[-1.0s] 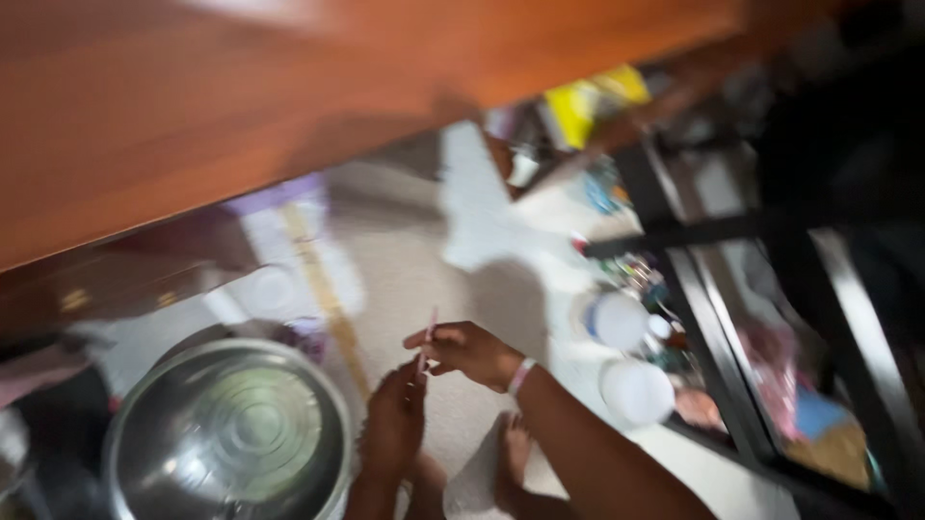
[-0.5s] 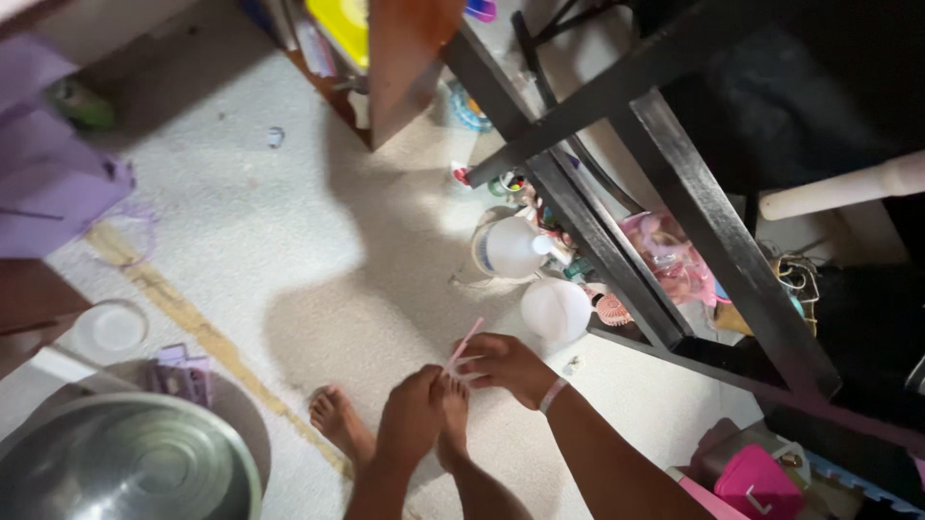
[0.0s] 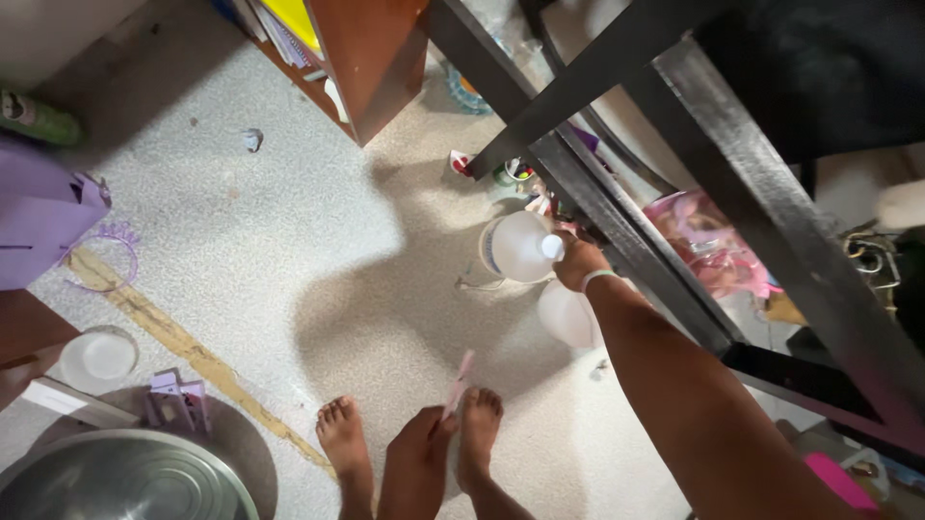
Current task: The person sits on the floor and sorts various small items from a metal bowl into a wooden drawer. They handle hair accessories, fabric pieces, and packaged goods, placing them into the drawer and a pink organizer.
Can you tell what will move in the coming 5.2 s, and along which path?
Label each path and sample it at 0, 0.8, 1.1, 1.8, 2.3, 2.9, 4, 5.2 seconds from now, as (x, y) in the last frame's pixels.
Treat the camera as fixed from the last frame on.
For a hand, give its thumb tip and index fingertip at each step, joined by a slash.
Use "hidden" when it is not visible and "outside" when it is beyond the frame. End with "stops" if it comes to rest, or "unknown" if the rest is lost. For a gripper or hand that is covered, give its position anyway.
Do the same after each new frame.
pink pen: (458, 384) (252, 416) outside (320, 430) (343, 366) (350, 345) (251, 242) (217, 253)
white plastic jug with cap: (522, 246) (471, 456) (382, 450) outside outside hidden outside outside
left hand: (449, 424)/(449, 416) (280, 488)/(286, 456) outside (328, 458)/(345, 444) (351, 419)/(348, 410) (354, 389)/(352, 382) (235, 289)/(242, 286) (207, 306)/(203, 297)
right hand: (554, 263)/(556, 232) (479, 487)/(486, 459) (386, 486)/(399, 474) outside outside outside outside outside

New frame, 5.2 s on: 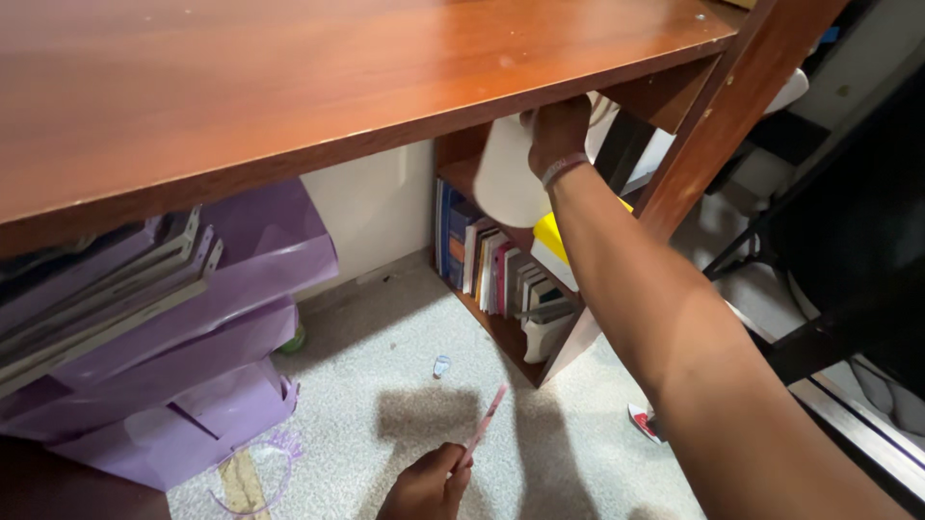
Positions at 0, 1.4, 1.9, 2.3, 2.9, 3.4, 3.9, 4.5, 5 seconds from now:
pink pen: (483, 426) (454, 411) (554, 374) (651, 416) (538, 416) (557, 404) (540, 399) (503, 396) (486, 399)
white plastic jug with cap: (513, 173) (499, 148) stops
small orange-haired doll: (671, 328) (671, 328) (671, 328) (671, 328) (666, 335) (657, 334) (638, 398) (571, 424) (551, 422)
left hand: (464, 474)/(460, 464) (446, 462)/(450, 447) (562, 418)/(566, 414) (654, 458)/(657, 462) (542, 463)/(545, 460) (559, 452)/(565, 451) (538, 438)/(541, 454) (564, 451)/(537, 436) (537, 435)/(542, 445)
right hand: (547, 72)/(545, 77) (464, 186)/(461, 172) (606, 411)/(593, 404) (703, 461)/(702, 454) (663, 320)/(678, 321) (648, 333)/(666, 331) (671, 395)/(649, 385) (633, 394)/(579, 406) (636, 327)/(658, 303)

